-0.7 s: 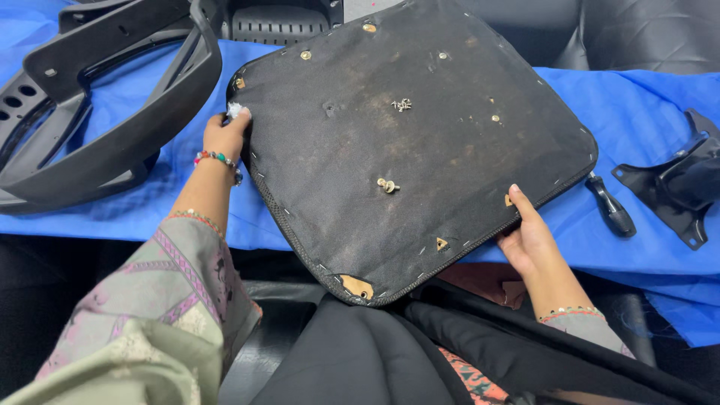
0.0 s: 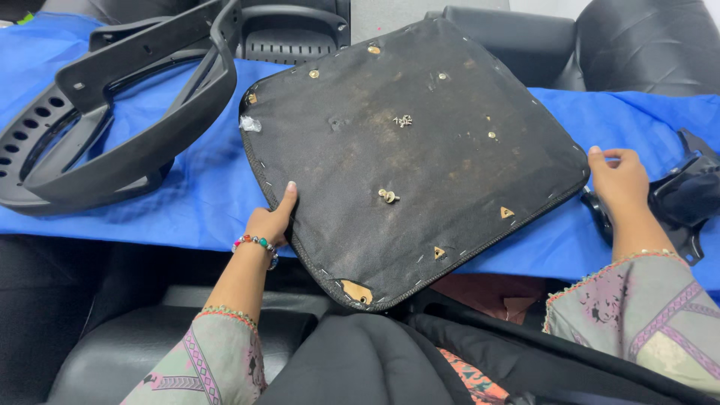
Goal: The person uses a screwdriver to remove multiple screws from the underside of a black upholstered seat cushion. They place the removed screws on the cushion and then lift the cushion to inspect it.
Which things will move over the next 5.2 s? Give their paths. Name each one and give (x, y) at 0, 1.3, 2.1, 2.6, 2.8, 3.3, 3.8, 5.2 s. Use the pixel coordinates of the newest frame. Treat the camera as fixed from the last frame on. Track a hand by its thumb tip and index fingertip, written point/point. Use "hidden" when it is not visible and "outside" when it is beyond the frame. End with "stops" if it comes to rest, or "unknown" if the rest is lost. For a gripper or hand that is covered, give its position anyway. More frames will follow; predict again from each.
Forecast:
black upholstered seat cushion: (409, 155) (388, 160) (383, 168) (384, 170) (386, 171) (388, 171) (389, 169) (367, 175)
left hand: (296, 186)/(278, 221) (261, 168)/(239, 180) (260, 161)/(233, 173) (263, 162)/(228, 172) (261, 164)/(226, 175) (253, 186)/(228, 211) (253, 183)/(231, 211) (228, 174)/(204, 204)
right hand: (593, 153)/(608, 159) (553, 168)/(552, 196) (548, 192)/(543, 224) (549, 191)/(545, 223) (548, 190)/(545, 223) (551, 190)/(547, 224) (551, 188)/(550, 219) (527, 213)/(527, 246)

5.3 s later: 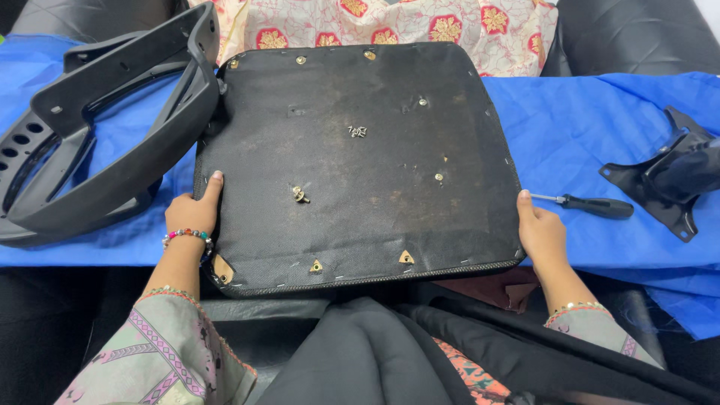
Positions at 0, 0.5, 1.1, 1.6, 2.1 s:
black upholstered seat cushion: (358, 168) (355, 170) (348, 153) stops
left hand: (220, 175)/(199, 204) (230, 193)/(193, 183) (360, 230)/(340, 207) (493, 219)/(491, 194) (520, 169)/(491, 165)
right hand: (522, 192)/(522, 226) (513, 211)/(516, 193) (530, 195)/(532, 186) (513, 172)/(496, 185) (501, 184)/(496, 184)

